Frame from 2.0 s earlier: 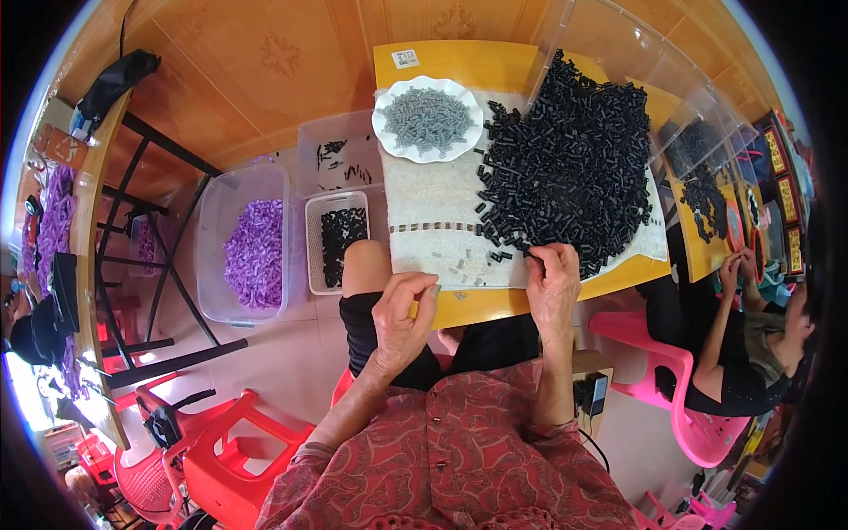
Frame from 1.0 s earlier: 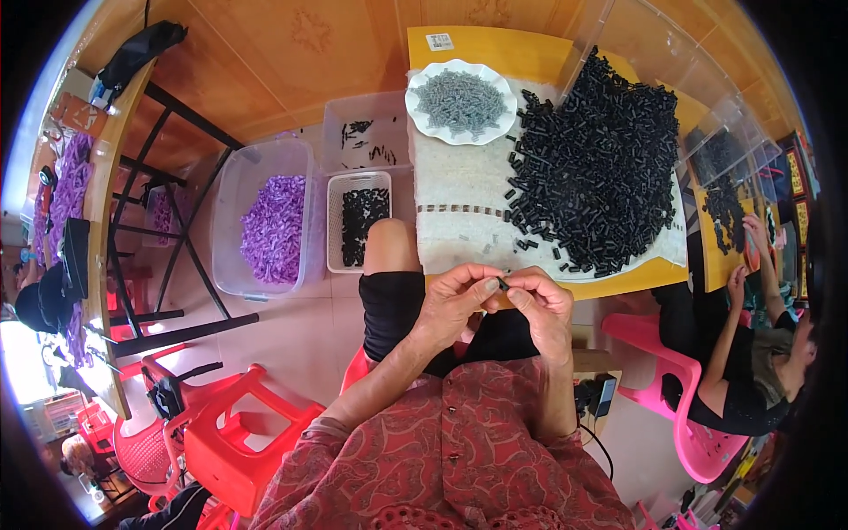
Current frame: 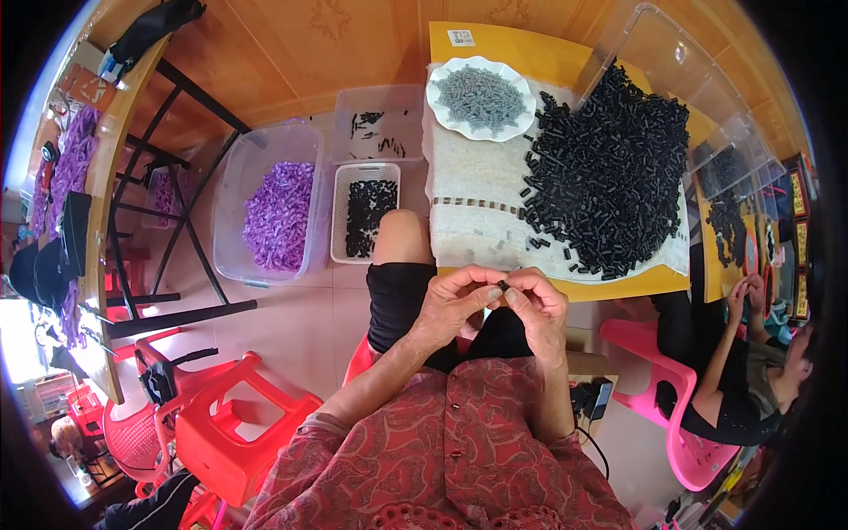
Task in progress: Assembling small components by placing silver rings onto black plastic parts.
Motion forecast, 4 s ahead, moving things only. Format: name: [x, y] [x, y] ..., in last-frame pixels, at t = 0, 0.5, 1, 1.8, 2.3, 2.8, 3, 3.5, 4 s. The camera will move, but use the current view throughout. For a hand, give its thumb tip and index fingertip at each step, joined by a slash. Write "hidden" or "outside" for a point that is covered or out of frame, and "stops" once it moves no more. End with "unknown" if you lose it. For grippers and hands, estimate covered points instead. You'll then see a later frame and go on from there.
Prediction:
black plastic part: [504, 285] [498, 286] [468, 263] [467, 262] [478, 268] [485, 275] [488, 278] stops
left hand: [494, 288]/[501, 278] [492, 294]/[500, 283] [457, 267]/[470, 251] [451, 264]/[464, 254] [469, 275]/[477, 257] [472, 273]/[483, 267] [477, 277]/[487, 272] [476, 279]/[488, 277] [466, 267]/[488, 263]
right hand: [509, 293]/[506, 287] [504, 295]/[503, 292] [494, 241]/[493, 232] [492, 273]/[496, 268] [493, 280]/[498, 275] [494, 284]/[499, 279] [495, 286]/[502, 283] [492, 292]/[500, 288] [502, 289]/[504, 279]

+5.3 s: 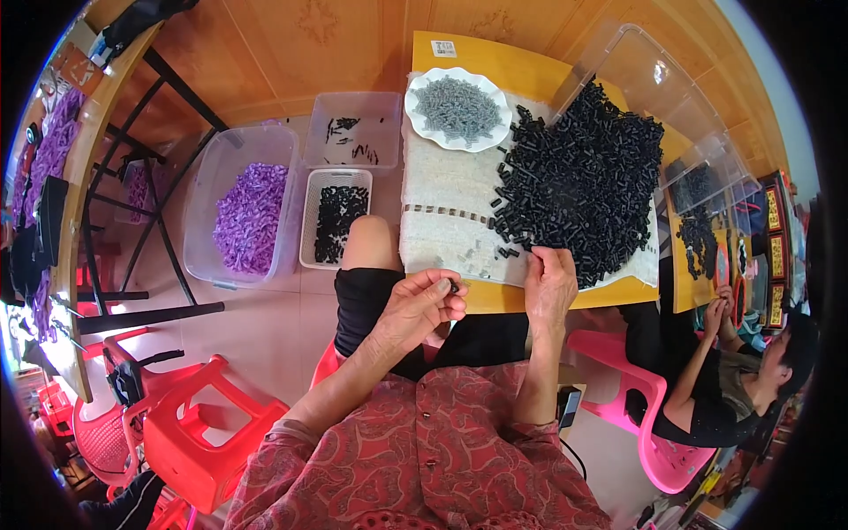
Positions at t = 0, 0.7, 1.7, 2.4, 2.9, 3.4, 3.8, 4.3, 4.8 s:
black plastic part: hidden [521, 249] [472, 279] [457, 282] [456, 281] [452, 282] stops
left hand: [442, 282]/[457, 278] [442, 282]/[457, 275] [437, 276]/[452, 266] [436, 275]/[450, 261] [437, 277]/[451, 263] [436, 277]/[448, 265] [436, 277]/[449, 266] [437, 275]/[447, 260] [433, 273]/[445, 260]
right hand: [536, 256]/[538, 250] [523, 255]/[527, 245] [475, 288]/[475, 271] [463, 290]/[465, 280] [461, 289]/[465, 282] [457, 291]/[463, 283] [455, 292]/[459, 286] stops

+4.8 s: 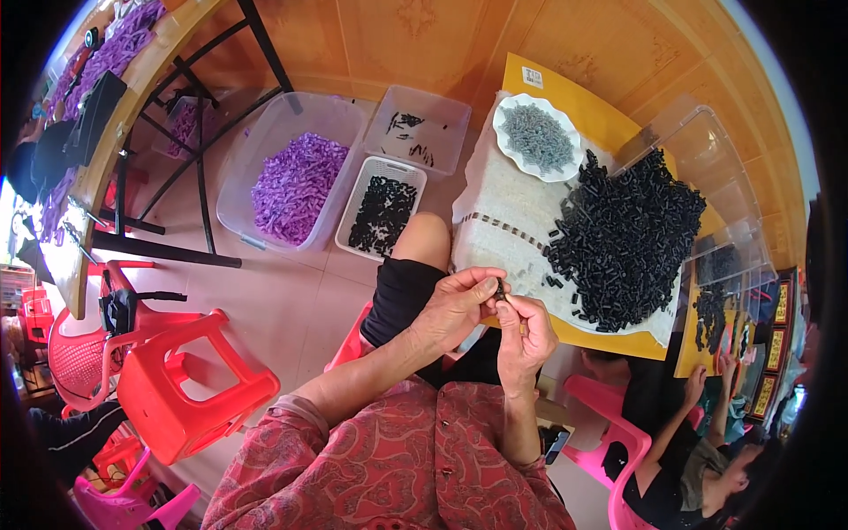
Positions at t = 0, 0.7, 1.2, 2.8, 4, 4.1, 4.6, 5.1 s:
black plastic part: [500, 288] [500, 287] [506, 291] [513, 306] [486, 284] hidden hidden hidden
black plastic part: [501, 294] [502, 293] [507, 295] [516, 307] [488, 285] hidden hidden hidden
left hand: [489, 282]/[502, 273] [490, 283]/[503, 273] [497, 289]/[508, 279] [499, 330]/[517, 284] [479, 294]/[489, 269] [457, 266]/[462, 250] [384, 210]/[383, 211] [465, 256]/[467, 247]
right hand: [505, 305]/[508, 301] [502, 301]/[508, 297] [506, 304]/[514, 302] [507, 316]/[527, 299] [488, 311]/[499, 291] [489, 310]/[501, 290] [500, 307]/[505, 300] [571, 295]/[575, 287]

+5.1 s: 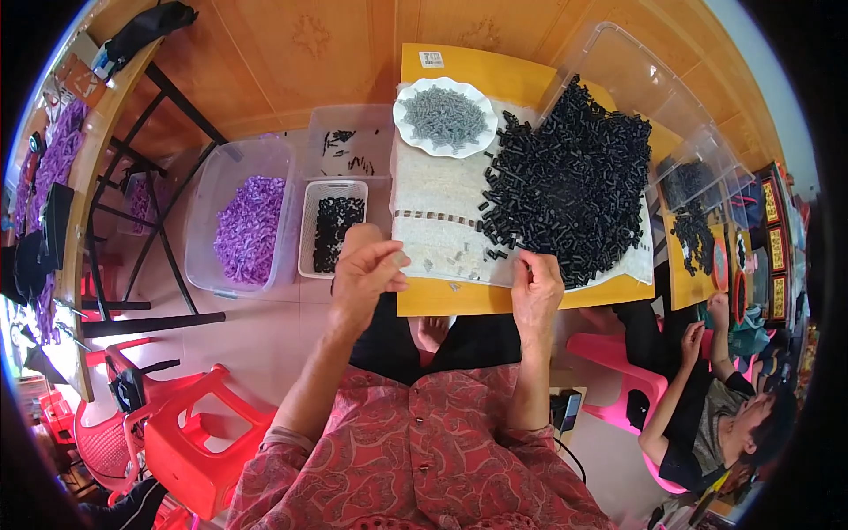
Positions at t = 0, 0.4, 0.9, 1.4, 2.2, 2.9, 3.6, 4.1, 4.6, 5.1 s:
black plastic part: hidden [511, 244] [513, 247] [458, 278] [447, 286] [424, 275] stops
small silver ring: hidden hidden hidden hidden hidden hidden hidden hidden [449, 272] [429, 282]
left hand: [396, 256]/[399, 246] [427, 274]/[431, 264] [446, 284]/[451, 275] [453, 285]/[460, 269] [441, 299]/[450, 275] [413, 277]/[425, 264] stops
right hand: [523, 262]/[524, 253] [517, 254]/[521, 240] [514, 254]/[518, 239] [467, 290]/[465, 275] [527, 249]/[527, 243] [494, 266]/[495, 256] [470, 264]/[473, 259] [464, 267]/[467, 263] [457, 273]/[462, 270] [434, 287]/[441, 282]

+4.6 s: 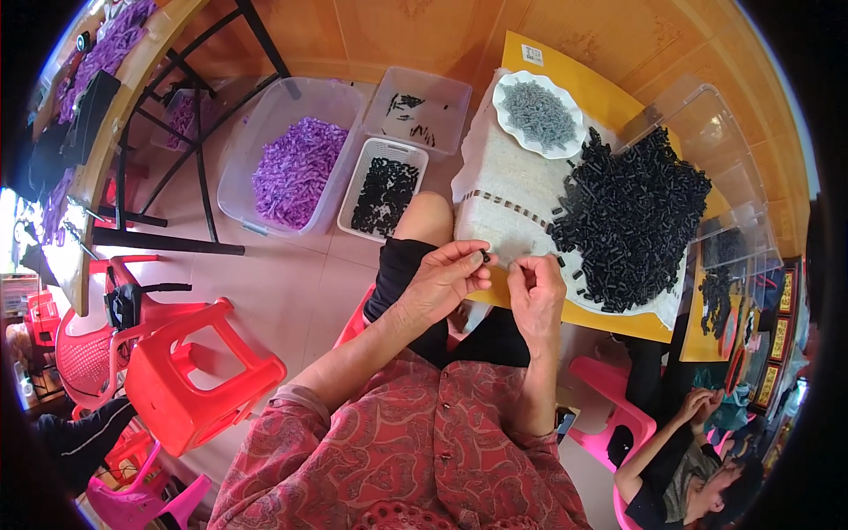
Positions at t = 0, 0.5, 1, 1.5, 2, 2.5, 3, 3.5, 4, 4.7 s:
black plastic part: hidden hidden hidden [508, 277] [507, 271] [509, 268] [495, 271] stops
small silver ring: [510, 264] [493, 268] [492, 267] hidden hidden hidden hidden hidden hidden hidden
right hand: [518, 267]/[523, 265] [497, 275]/[504, 272] [499, 273]/[505, 273] [500, 279]/[509, 274] [505, 278]/[509, 270] [508, 278]/[510, 266] [500, 282]/[501, 274] stops

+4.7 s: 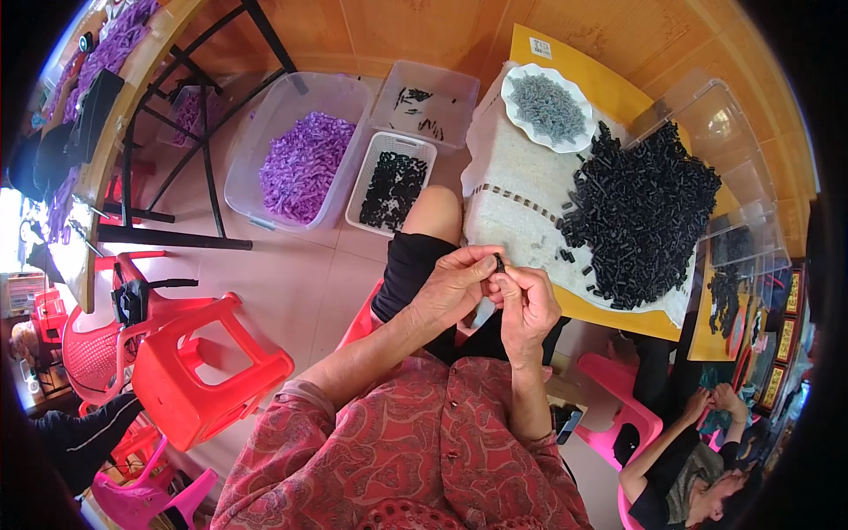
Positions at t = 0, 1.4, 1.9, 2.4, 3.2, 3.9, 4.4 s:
left hand: [486, 260]/[499, 249] [498, 280]/[513, 252] [500, 282]/[510, 253] [439, 212]/[443, 202] [489, 230]/[489, 220] [558, 261]/[566, 254] [568, 267]/[571, 255]
right hand: [504, 275]/[506, 273] [507, 280]/[522, 263] [507, 279]/[520, 267] [479, 290]/[487, 273] [532, 276]/[535, 262] [567, 280]/[569, 279] [577, 281]/[579, 278]

